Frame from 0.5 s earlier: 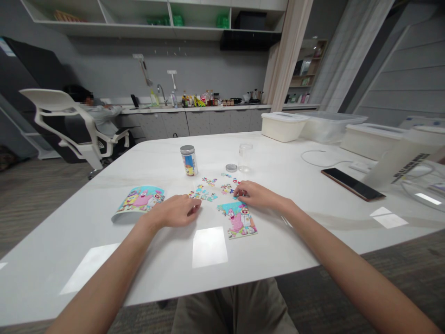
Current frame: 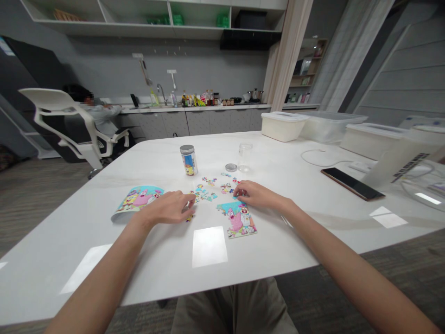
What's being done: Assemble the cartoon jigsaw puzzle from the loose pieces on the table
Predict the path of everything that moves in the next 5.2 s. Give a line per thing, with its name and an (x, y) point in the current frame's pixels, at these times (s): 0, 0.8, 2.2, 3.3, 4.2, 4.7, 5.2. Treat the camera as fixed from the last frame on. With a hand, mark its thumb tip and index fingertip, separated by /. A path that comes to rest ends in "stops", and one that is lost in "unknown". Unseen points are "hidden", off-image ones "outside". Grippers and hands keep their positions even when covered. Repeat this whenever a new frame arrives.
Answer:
yellow patterned jigsaw piece: (189, 219) hidden hidden hidden (196, 210) stops
left hand: (193, 210)/(190, 209) (202, 214)/(187, 212) (199, 207)/(184, 219) (205, 207)/(186, 219) (193, 194)/(184, 205) (190, 196)/(184, 202) (192, 196)/(189, 195)

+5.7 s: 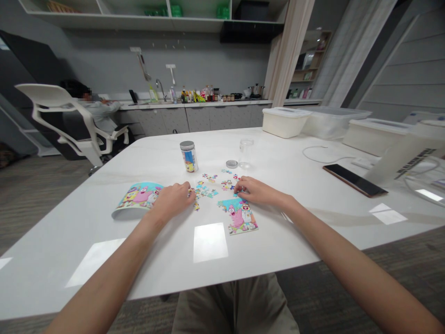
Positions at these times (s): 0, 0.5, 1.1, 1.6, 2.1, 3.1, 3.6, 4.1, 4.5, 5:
left hand: (192, 191)/(188, 190) (191, 191)/(190, 192) (192, 191)/(192, 190) (192, 183)/(193, 183) (207, 194)/(209, 190) (209, 195)/(210, 193) (211, 195)/(212, 190) (214, 190)/(213, 187) (215, 186)/(212, 184) (216, 185)/(213, 182)
right hand: (242, 194)/(235, 196) (242, 194)/(235, 195) (235, 194)/(230, 195) (241, 187)/(235, 191) (238, 191)/(234, 192) (220, 192)/(217, 190) (222, 193)/(220, 190) (222, 187)/(221, 188) (223, 185)/(222, 186) (221, 184)/(219, 189)

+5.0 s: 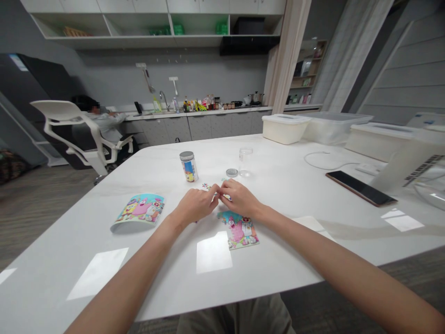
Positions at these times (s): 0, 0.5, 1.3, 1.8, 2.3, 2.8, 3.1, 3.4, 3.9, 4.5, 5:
sky-blue jigsaw edge piece: hidden hidden (199, 199) (208, 197) (218, 195) (219, 193) (219, 193) (219, 195) (216, 207) (214, 209) (217, 213)
turquoise jigsaw piece: (218, 191) (217, 188) (230, 184) hidden hidden hidden hidden hidden hidden hidden hidden
left hand: (215, 196)/(213, 191) (199, 194)/(196, 195) (200, 204)/(194, 198) (220, 203)/(218, 194) (219, 199)/(213, 192) (221, 200)/(212, 191) (218, 199)/(214, 190) (216, 201)/(215, 193) (213, 214)/(213, 207) (211, 214)/(213, 209) (214, 219)/(214, 213)
right hand: (220, 195)/(219, 199) (221, 192)/(216, 192) (234, 189)/(231, 189) (226, 196)/(222, 193) (219, 197)/(217, 193) (219, 195)/(217, 191) (219, 195)/(219, 191) (220, 196)/(219, 192) (221, 202)/(218, 203) (219, 208)/(217, 208) (220, 208)/(217, 209)

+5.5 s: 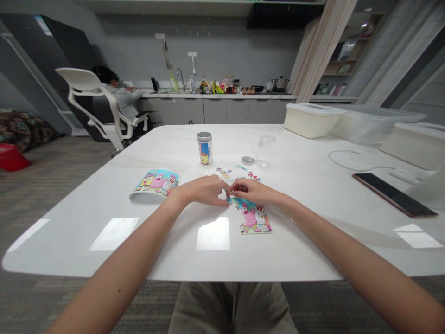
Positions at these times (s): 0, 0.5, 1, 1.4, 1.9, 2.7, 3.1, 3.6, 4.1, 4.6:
turquoise jigsaw piece: hidden hidden hidden hidden (263, 169) (258, 187) (260, 187) (264, 186) (268, 189) hidden
left hand: (227, 206)/(229, 199) (226, 203)/(228, 198) (227, 202)/(229, 199) (224, 196)/(226, 192) (220, 191)/(218, 192) (222, 189)/(218, 191) (222, 190)/(218, 191) (217, 187)/(214, 188) (213, 184)/(208, 186) (209, 181)/(204, 184)
right hand: (234, 194)/(230, 195) (234, 194)/(230, 195) (234, 194)/(230, 195) (234, 191)/(230, 192) (266, 171)/(261, 172) (261, 190)/(259, 187) (262, 190)/(261, 186) (267, 189)/(267, 186) (267, 174)/(269, 180) (243, 186)/(237, 185)

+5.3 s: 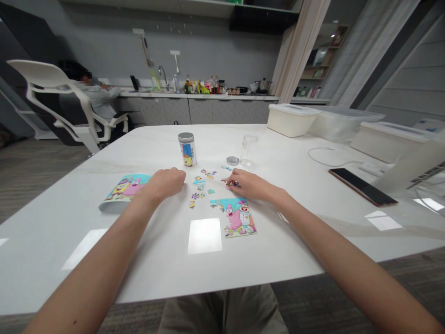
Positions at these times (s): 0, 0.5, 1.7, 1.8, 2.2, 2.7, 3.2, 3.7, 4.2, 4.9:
multicolored cartoon jigsaw piece: hidden hidden hidden hidden hidden (199, 194) (202, 186) hidden hidden (219, 183)
left hand: (181, 183)/(179, 184) (180, 185)/(179, 186) (199, 196)/(204, 197) (199, 197)/(204, 196) (198, 200)/(204, 198) (199, 201)/(203, 197) (201, 190)/(201, 188) (209, 190)/(210, 185) (208, 190)/(210, 185) (213, 193)/(214, 187)
right hand: (230, 188)/(227, 188) (230, 189)/(229, 189) (233, 189)/(228, 190) (234, 190)/(229, 189) (233, 190)/(229, 190) (232, 191)/(232, 191) (236, 189)/(231, 190) (238, 189)/(232, 192) (238, 188)/(228, 187) (241, 191)/(234, 195)

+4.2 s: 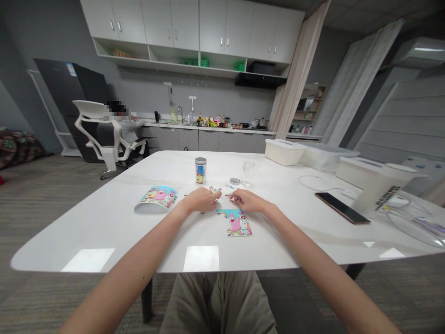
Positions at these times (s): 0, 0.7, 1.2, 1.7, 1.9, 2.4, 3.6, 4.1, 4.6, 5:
multicolored cartoon jigsaw piece: hidden (224, 196) (228, 200) (230, 200) (232, 201) (229, 199) (231, 199) (228, 199) (223, 213) (224, 218)
left hand: (215, 202)/(216, 198) (219, 203)/(220, 199) (225, 204)/(225, 200) (226, 205)/(230, 198) (228, 204)/(232, 198) (225, 202)/(228, 197) (227, 201)/(225, 201) (224, 202)/(222, 205) (216, 207)/(210, 210) (218, 218)/(210, 223)
right hand: (239, 202)/(231, 201) (241, 204)/(235, 207) (233, 201)/(230, 201) (234, 202)/(232, 202) (233, 203)/(233, 204) (230, 201)/(229, 203) (229, 199)/(229, 203) (231, 201)/(228, 199) (228, 211)/(223, 214) (228, 216)/(225, 218)

